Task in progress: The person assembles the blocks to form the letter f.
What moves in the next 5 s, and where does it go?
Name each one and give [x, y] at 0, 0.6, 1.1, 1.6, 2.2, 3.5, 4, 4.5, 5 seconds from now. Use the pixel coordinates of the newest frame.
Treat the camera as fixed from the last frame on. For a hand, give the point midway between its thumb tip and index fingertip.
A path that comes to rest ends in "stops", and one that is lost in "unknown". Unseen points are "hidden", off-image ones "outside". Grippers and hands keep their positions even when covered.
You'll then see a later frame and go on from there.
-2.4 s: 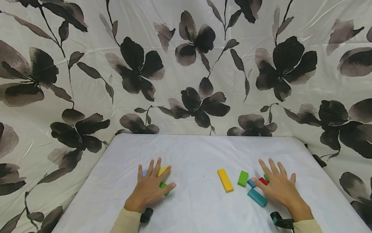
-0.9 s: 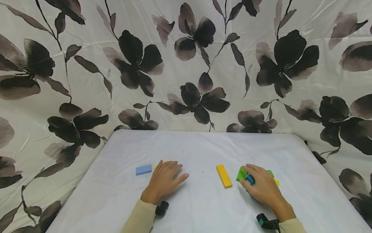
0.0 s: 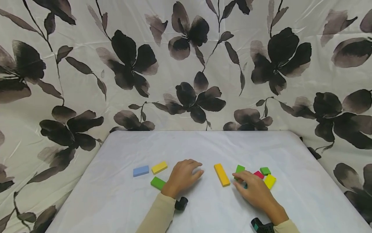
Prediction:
left hand: [197, 167] [207, 166] [209, 166] [209, 166] [209, 167] [211, 168] [210, 167] [209, 165] [207, 165]
right hand: [227, 178] [224, 181] [223, 182] [221, 178] [221, 179] [221, 180] [220, 180] [218, 180] [216, 181]

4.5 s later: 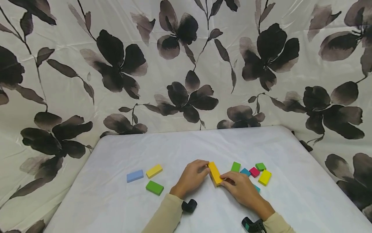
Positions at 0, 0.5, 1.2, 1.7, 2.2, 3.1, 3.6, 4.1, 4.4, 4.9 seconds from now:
long yellow-orange block: [215, 173] [212, 174] [211, 175] [209, 177] [206, 183] [206, 189] [205, 191] [203, 192] [202, 194] [202, 195]
left hand: [204, 165] [202, 165] [201, 165] [200, 167] [197, 172] [197, 178] [196, 180] [195, 182] [193, 183] [193, 185]
right hand: [214, 179] [212, 181] [210, 182] [207, 182] [203, 186] [203, 191] [202, 193] [200, 195] stops

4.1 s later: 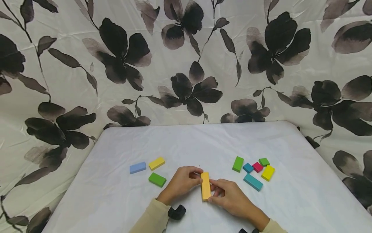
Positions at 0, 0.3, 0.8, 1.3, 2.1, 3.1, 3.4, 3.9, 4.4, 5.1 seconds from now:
left hand: [197, 175] [196, 177] [195, 179] [196, 180] [197, 181] [185, 180] [179, 177] [169, 174] [164, 174] [162, 176]
right hand: [202, 189] [202, 189] [201, 191] [201, 192] [201, 193] [213, 182] [224, 176] [235, 171] [243, 168] [245, 169]

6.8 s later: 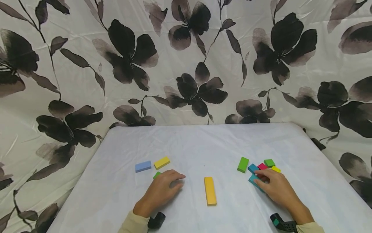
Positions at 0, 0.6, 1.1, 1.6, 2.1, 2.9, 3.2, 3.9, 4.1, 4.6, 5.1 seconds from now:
long teal block: [254, 181] [254, 181] [254, 181] [256, 180] [256, 179] [251, 181] [248, 179] [230, 165] [229, 164] [222, 162] [220, 164]
left hand: [179, 180] [188, 184] [197, 191] [199, 197] [203, 198] [206, 202] stops
right hand: [247, 176] [246, 176] [245, 176] [245, 175] [244, 175] [240, 175] [238, 168] [222, 156] [222, 155] [216, 153] [215, 155]

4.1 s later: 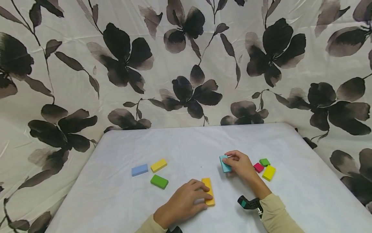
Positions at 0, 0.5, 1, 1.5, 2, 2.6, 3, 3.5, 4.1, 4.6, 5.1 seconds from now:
long teal block: [226, 164] [219, 162] [217, 164] [214, 166] [211, 167] [208, 168] [207, 168] stops
right hand: [218, 156] [212, 154] [211, 156] [208, 157] [205, 159] [202, 160] [202, 161] [201, 162] [200, 163] stops

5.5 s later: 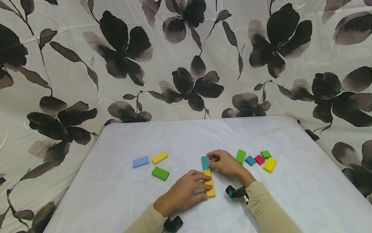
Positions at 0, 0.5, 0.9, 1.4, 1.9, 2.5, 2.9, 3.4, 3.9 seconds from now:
right hand: [201, 159] [201, 159] [201, 159] [209, 153] [233, 144] [236, 147] [237, 146] [234, 151] [233, 153]

